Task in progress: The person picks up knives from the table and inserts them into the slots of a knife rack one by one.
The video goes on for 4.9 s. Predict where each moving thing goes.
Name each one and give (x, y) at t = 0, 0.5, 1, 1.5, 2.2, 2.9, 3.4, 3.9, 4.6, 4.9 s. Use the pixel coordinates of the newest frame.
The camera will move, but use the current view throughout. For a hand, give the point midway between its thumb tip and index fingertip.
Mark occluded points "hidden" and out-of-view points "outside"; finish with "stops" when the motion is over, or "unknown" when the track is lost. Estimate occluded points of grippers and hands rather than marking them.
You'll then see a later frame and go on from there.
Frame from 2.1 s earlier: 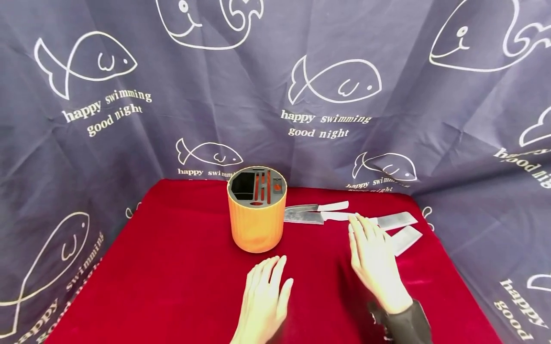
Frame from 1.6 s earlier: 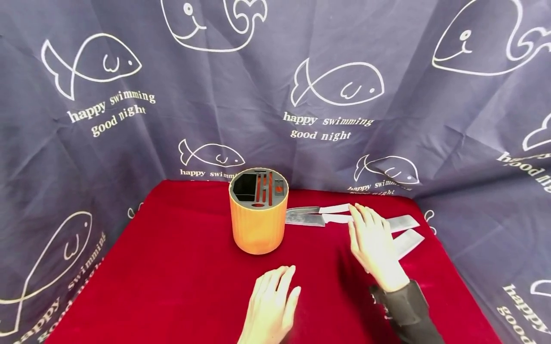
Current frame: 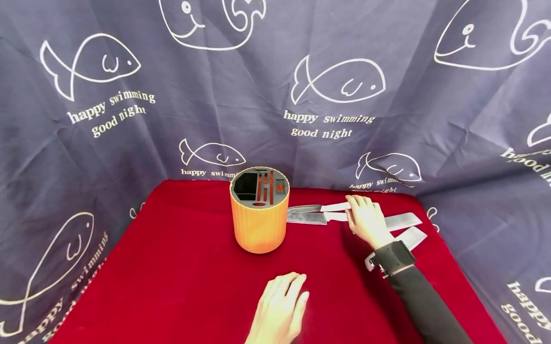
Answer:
left hand: (304, 287) (304, 289) (303, 289) (307, 293) (311, 295) (315, 298) (316, 297) (315, 296) (312, 289) (306, 282)
right hand: (347, 204) (346, 209) (344, 213) (345, 216) (346, 221) (346, 221) (347, 218) (348, 217) (353, 213) (352, 213)

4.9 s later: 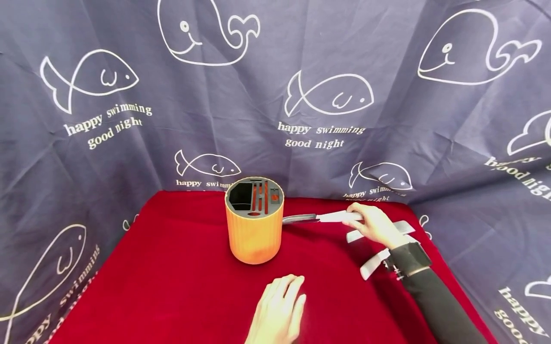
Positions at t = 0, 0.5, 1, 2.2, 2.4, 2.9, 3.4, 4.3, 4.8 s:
broad chef's knife with white handle: (319, 220) (318, 214) (320, 212) (326, 207) (326, 207) (323, 208) (318, 216) (312, 226) (312, 230)
left hand: (301, 289) (297, 283) (296, 277) (292, 267) (290, 264) (293, 256) (304, 249) (315, 243) (313, 242)
right hand: (346, 220) (344, 210) (345, 202) (350, 195) (349, 196) (340, 197) (335, 207) (323, 224) (318, 225)

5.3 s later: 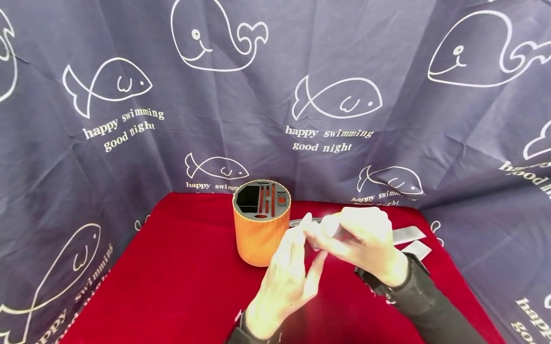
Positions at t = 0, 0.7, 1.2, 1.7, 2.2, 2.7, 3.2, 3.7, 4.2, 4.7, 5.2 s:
broad chef's knife with white handle: (316, 238) (314, 239) (313, 239) (309, 237) (302, 232) (296, 224) (283, 212) (278, 204) (273, 199) (267, 191) (263, 186)
left hand: (318, 240) (320, 245) (321, 244) (320, 238) (312, 235) (307, 228) (292, 216) (284, 208) (278, 196) (273, 180) (271, 171)
right hand: (322, 235) (317, 241) (316, 240) (317, 236) (316, 201) (304, 184) (300, 181) (294, 184) (284, 190) (276, 197) (275, 201)

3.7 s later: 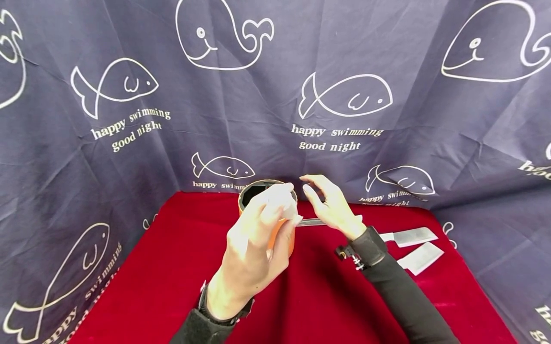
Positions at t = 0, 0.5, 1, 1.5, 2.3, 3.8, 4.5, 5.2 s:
broad chef's knife with white handle: (282, 208) (276, 203) (271, 194) (267, 188) (269, 182) (275, 181) (276, 180) (281, 183)
left hand: (288, 213) (282, 199) (277, 183) (276, 173) (272, 166) (276, 163) (278, 162) (283, 165)
right hand: (300, 184) (290, 191) (282, 198) (281, 202) stops

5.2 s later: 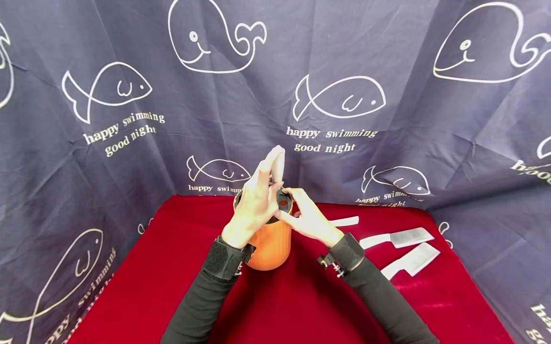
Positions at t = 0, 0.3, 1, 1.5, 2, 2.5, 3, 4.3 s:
left hand: (277, 167) (276, 169) (274, 172) (273, 173) (269, 170) (270, 167) (272, 170) (267, 172)

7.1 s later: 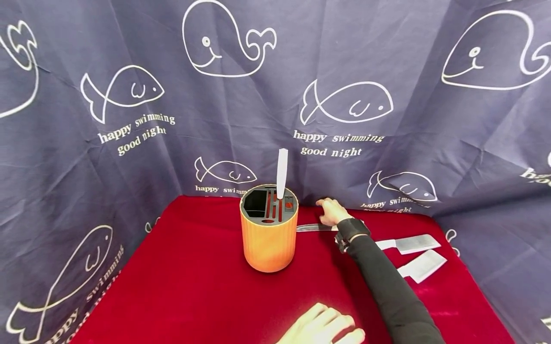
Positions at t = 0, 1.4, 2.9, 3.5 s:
slim knife with white handle: (329, 227) (325, 227) (327, 219) (326, 213)
left hand: outside outside (344, 321) (331, 302)
right hand: (318, 211) (331, 229) (342, 223) (346, 208)

